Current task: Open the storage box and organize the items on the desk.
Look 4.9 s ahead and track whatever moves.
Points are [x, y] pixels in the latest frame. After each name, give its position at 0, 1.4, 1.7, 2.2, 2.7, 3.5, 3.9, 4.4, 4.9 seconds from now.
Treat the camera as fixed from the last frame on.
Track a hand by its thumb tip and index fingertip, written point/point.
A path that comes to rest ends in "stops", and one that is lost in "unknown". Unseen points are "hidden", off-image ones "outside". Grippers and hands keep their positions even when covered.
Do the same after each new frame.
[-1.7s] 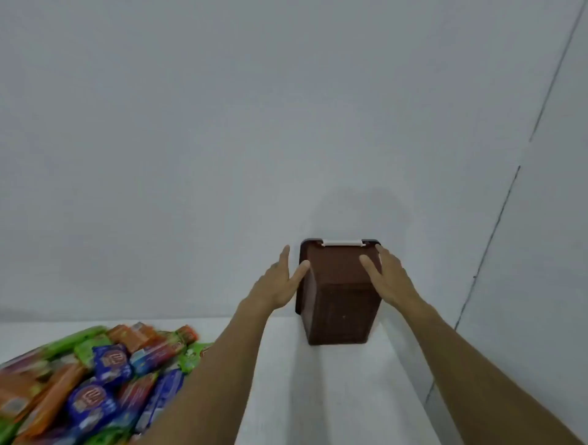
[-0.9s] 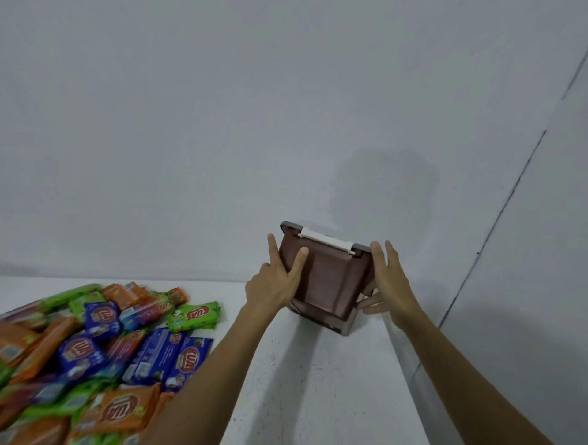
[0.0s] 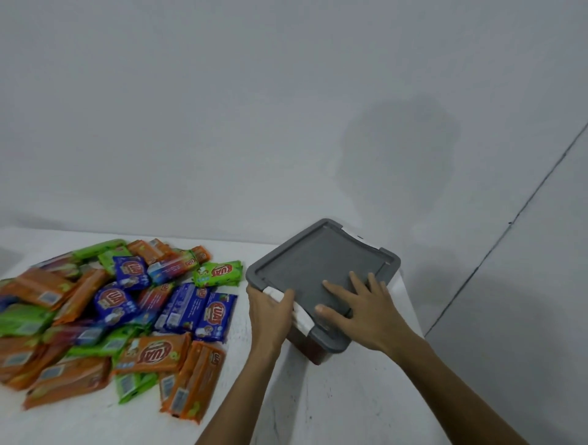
brown storage box: [317, 335] [314, 386] [313, 343] stops
gray box lid: [322, 278] [321, 327] [321, 327] [323, 329] [327, 319] [326, 248] [322, 215] stops
left hand: [292, 290]/[263, 275] [254, 302]/[253, 274] [236, 301]/[242, 289] [248, 309]/[243, 299] [239, 293]/[244, 332] [249, 248]/[248, 226] [268, 229]/[266, 193] [285, 230]/[279, 192] [284, 236]/[277, 200]
right hand: [322, 308]/[326, 278] [395, 315]/[383, 295] [405, 323]/[397, 302] [399, 314]/[394, 320] [410, 295]/[409, 328] [394, 248]/[393, 225] [376, 225]/[376, 194] [362, 227]/[366, 198] [364, 234]/[368, 209]

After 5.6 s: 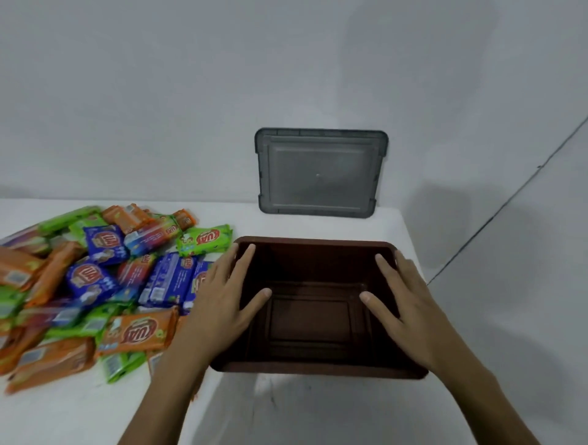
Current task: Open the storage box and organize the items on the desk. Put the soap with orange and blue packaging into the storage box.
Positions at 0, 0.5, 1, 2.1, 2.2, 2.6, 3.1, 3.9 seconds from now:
brown storage box: [318, 307] [315, 288] [318, 243] [323, 238] stops
orange soap bar: [197, 360] [197, 360] [197, 360] [197, 360] [197, 360] [198, 352] [212, 336] [237, 273]
orange soap bar: [139, 331] [139, 331] [139, 331] [139, 331] [139, 331] [123, 338] [126, 332] [126, 332]
left hand: [268, 289]/[252, 242] [269, 289]/[244, 245] [270, 235]/[252, 202] [184, 283]/[193, 270] [154, 301]/[164, 289] [142, 350]/[150, 311] [146, 348]/[150, 309] [194, 279]/[169, 256]
right hand: [369, 296]/[378, 251] [364, 295]/[375, 261] [359, 240]/[368, 222] [258, 283]/[256, 256] [217, 313]/[214, 287] [144, 409]/[152, 356] [180, 360]/[175, 330] [225, 277]/[219, 253]

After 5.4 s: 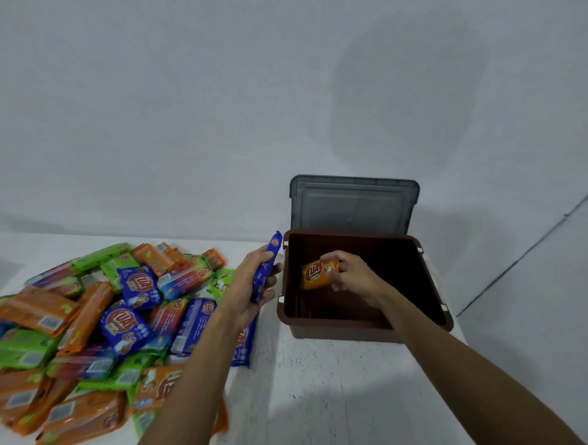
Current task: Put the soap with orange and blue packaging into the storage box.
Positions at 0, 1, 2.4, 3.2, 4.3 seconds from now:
blue soap bar: [266, 266] [297, 247] [320, 306] hidden [315, 309]
left hand: [274, 254]/[277, 252] [296, 241]/[288, 214] [289, 266]/[293, 253] [214, 299]/[217, 283] [197, 399]/[196, 343]
right hand: [328, 275]/[321, 261] [324, 252]/[316, 244] [337, 307]/[333, 294] [276, 271]/[272, 263] [236, 367]/[233, 326]

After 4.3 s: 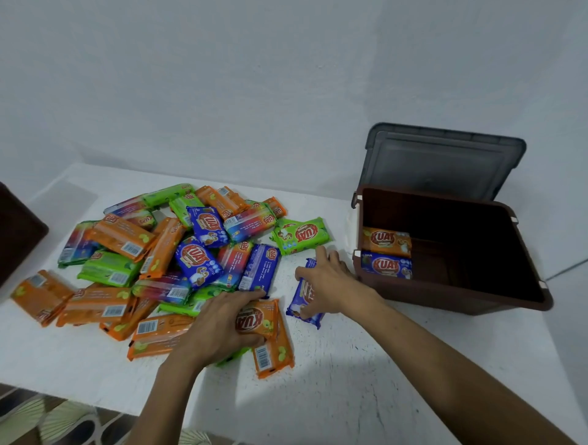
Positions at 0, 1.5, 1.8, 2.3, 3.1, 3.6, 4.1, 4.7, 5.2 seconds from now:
blue soap bar: [308, 295] [397, 250] [393, 262] stops
orange soap bar: [251, 318] [361, 197] [369, 202] [378, 204] [394, 226] [388, 237] stops
left hand: [268, 337]/[265, 286] [343, 190]/[339, 188] [352, 191]/[348, 188] [365, 188]/[360, 181] [363, 216]/[357, 201] [363, 216]/[359, 206] [311, 223]/[312, 212] [226, 233]/[217, 221] [225, 232]/[217, 219]
right hand: [302, 314]/[298, 276] [407, 241]/[414, 230] [406, 259]/[413, 247] [426, 208]/[424, 204] [414, 222]/[407, 211] [407, 233]/[404, 227] [378, 191]/[371, 183] [282, 202]/[271, 185] [275, 215]/[266, 198]

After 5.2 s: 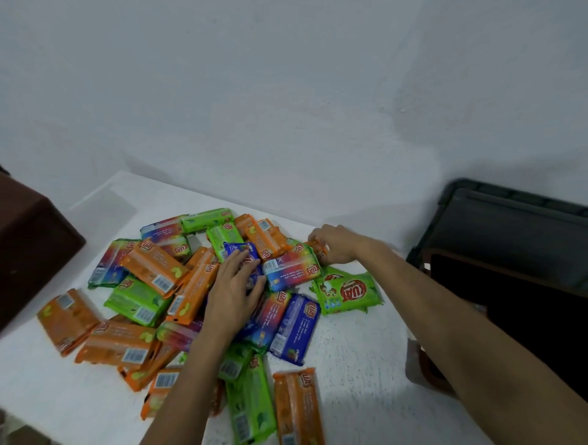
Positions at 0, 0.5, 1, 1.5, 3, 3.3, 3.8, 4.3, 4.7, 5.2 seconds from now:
orange soap bar: [317, 249] [319, 252] [329, 248] [349, 235] [496, 298] [474, 305] [463, 313] [474, 327] stops
blue soap bar: [242, 258] [243, 257] [244, 258] [244, 263] [380, 271] [397, 265] [425, 278] [487, 314] [475, 346] [461, 346]
left hand: [263, 278]/[255, 260] [263, 278]/[255, 260] [263, 278]/[256, 260] [265, 275]/[245, 260] [374, 259]/[368, 255] [386, 255]/[376, 239] [404, 263]/[399, 247] [445, 295]/[438, 270] [430, 317]/[427, 286] [430, 319]/[424, 291]
right hand: [318, 260]/[309, 238] [324, 270]/[314, 245] [328, 249]/[327, 239] [364, 227]/[356, 218] [526, 281]/[529, 272] [493, 297]/[485, 295] [491, 301]/[493, 286] [521, 317]/[517, 291] [494, 345]/[492, 324] [484, 340]/[491, 319]

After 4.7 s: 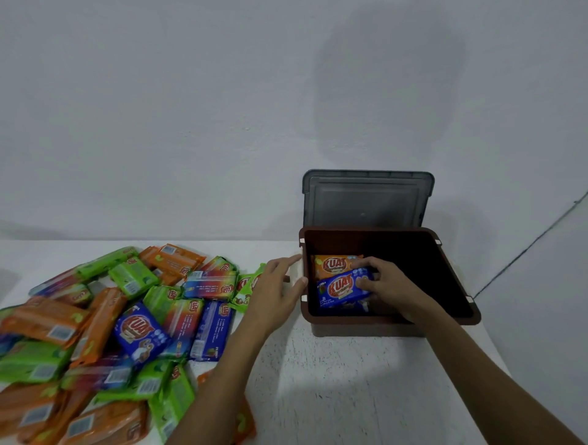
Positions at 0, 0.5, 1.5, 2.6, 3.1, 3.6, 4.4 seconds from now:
orange soap bar: [235, 410] [235, 410] [225, 404] [265, 349] [308, 292] [355, 252] [347, 258]
blue soap bar: [212, 330] [212, 330] [216, 331] [227, 326] [229, 276] [280, 264] [291, 264]
left hand: [304, 275]/[299, 254] [303, 276]/[298, 258] [229, 326]/[215, 299] [243, 331]/[227, 293] [231, 285]/[220, 255] [270, 276]/[258, 252] [282, 275]/[268, 253]
right hand: [356, 281]/[353, 267] [354, 283]/[358, 266] [196, 422]/[223, 373] [264, 358]/[258, 321] [315, 289]/[314, 268] [358, 254]/[362, 251] [350, 261]/[362, 245]

